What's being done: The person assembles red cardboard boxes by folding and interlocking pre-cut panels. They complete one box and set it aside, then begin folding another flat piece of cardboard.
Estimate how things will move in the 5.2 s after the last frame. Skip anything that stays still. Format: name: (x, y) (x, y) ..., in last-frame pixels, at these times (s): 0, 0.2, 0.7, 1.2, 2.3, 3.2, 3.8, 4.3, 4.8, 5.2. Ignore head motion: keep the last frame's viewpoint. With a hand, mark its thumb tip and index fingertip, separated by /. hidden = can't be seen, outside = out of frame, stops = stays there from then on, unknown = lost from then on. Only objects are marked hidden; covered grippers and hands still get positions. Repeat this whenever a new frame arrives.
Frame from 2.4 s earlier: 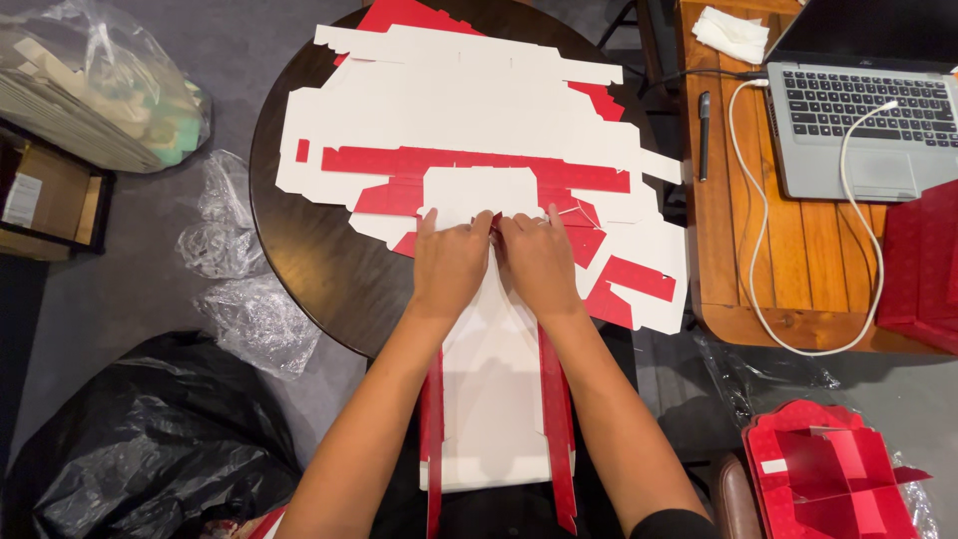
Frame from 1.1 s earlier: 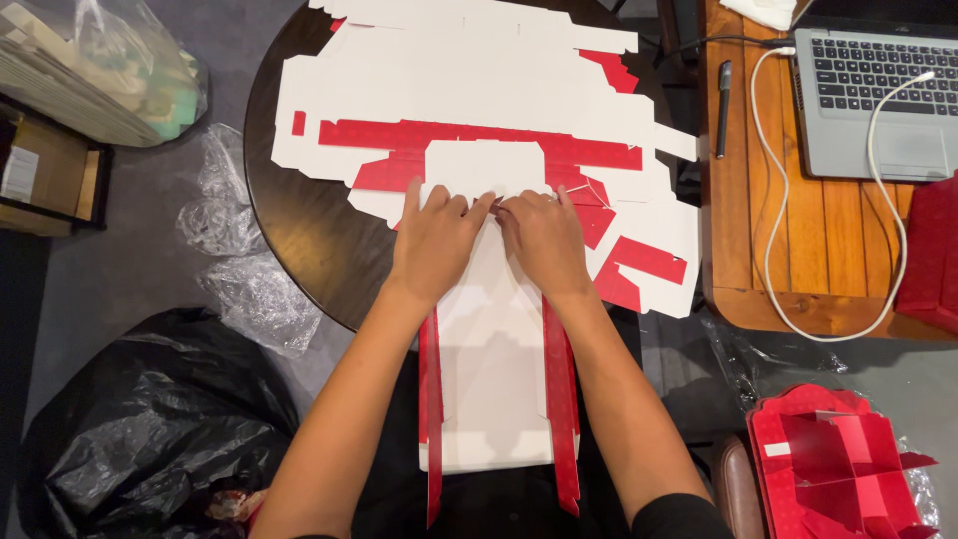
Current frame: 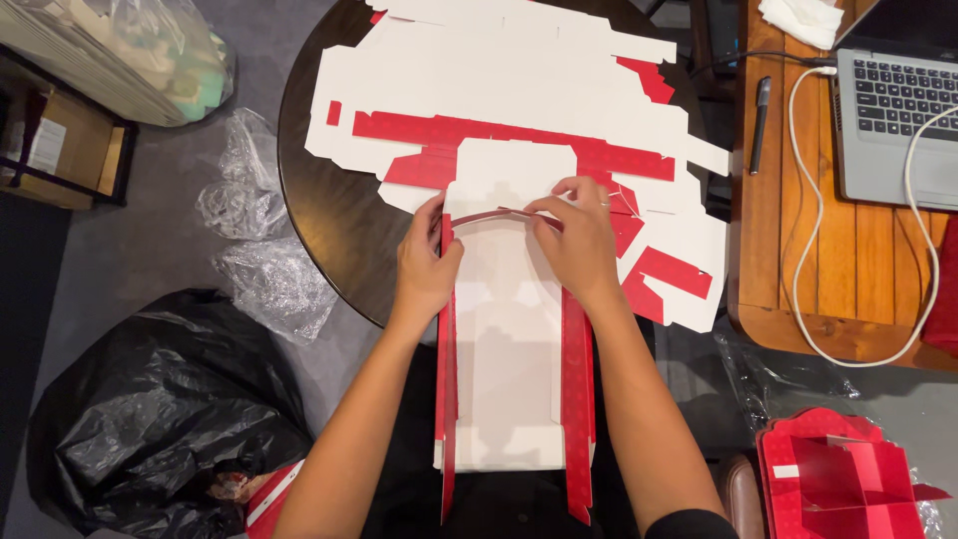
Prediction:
red and white cardboard box blank: (509, 317) (509, 317) (517, 315) (565, 327) (570, 377) (551, 316) (538, 298) (532, 307) (532, 314) (537, 331)
left hand: (455, 242)/(443, 194) (454, 247)/(445, 197) (457, 265)/(441, 214) (486, 324)/(462, 280) (486, 382)/(475, 321) (483, 276)/(473, 251) (481, 239)/(472, 192) (472, 236)/(468, 203) (471, 238)/(468, 207) (464, 270)/(453, 230)
right hand: (539, 223)/(531, 210) (550, 233)/(556, 184) (602, 261)/(619, 222) (675, 323)/(723, 283) (676, 383)/(704, 315) (637, 283)/(647, 256) (614, 245)/(626, 238) (602, 249)/(613, 203) (602, 250)/(608, 220) (603, 292)/(626, 254)

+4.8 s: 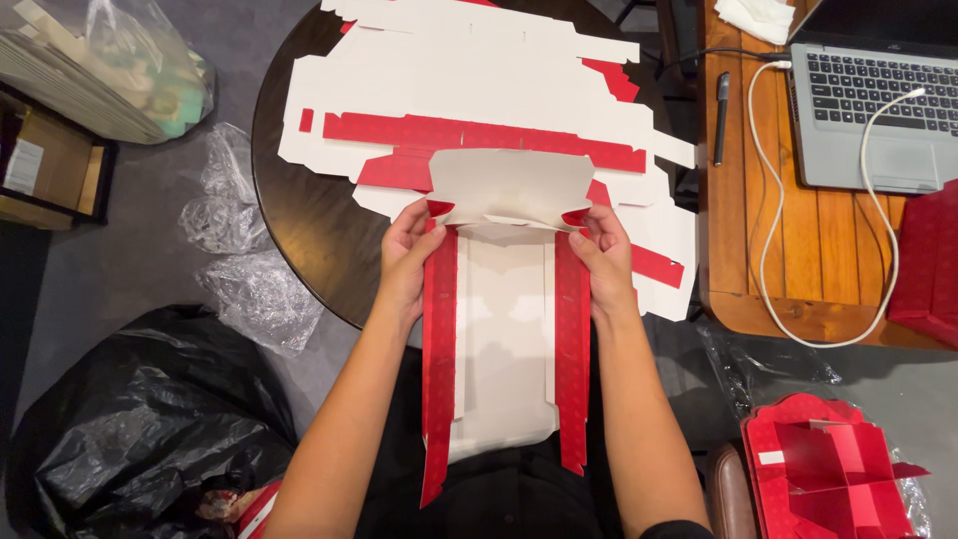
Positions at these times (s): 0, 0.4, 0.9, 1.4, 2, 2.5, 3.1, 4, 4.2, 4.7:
red and white cardboard box blank: (504, 302) (507, 317) (553, 352) (651, 409) (667, 467) (655, 448) (636, 449) (610, 412) (608, 416) (593, 377)
left hand: (441, 230)/(438, 200) (434, 261)/(422, 222) (502, 335)/(491, 296) (588, 465)/(571, 439) (591, 508)/(581, 504) (587, 490)/(569, 468) (575, 471)/(548, 447) (527, 422)/(491, 342) (513, 423)/(484, 343) (497, 359)/(470, 273)
right hand: (569, 236)/(574, 208) (569, 275)/(590, 237) (655, 315)/(692, 261) (611, 537)/(635, 428) (614, 518)/(609, 531) (597, 525)/(555, 485) outside/(599, 444) (654, 454)/(746, 394) (653, 459)/(751, 402) (632, 434)/(733, 374)

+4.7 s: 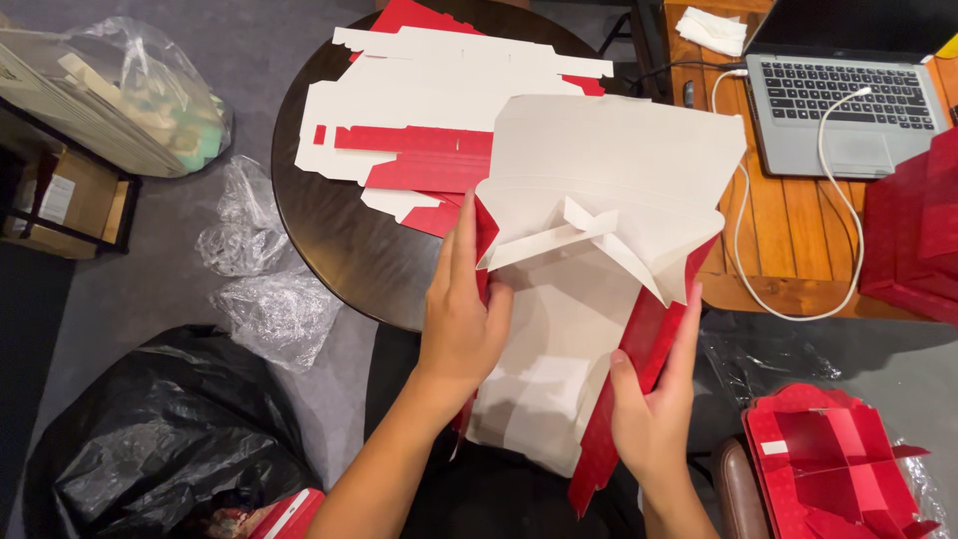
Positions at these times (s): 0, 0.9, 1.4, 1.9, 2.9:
red and white cardboard box blank: (576, 292) (558, 309) (565, 325) (567, 339) (550, 356)
left hand: (492, 282)/(464, 194) (479, 284)/(472, 247) (504, 297)/(482, 273) (555, 347)/(524, 285) (557, 344)/(528, 301)
right hand: (617, 354)/(699, 285) (613, 342)/(667, 285) (619, 336)/(663, 289) (623, 319)/(650, 278) (589, 379)/(550, 314)

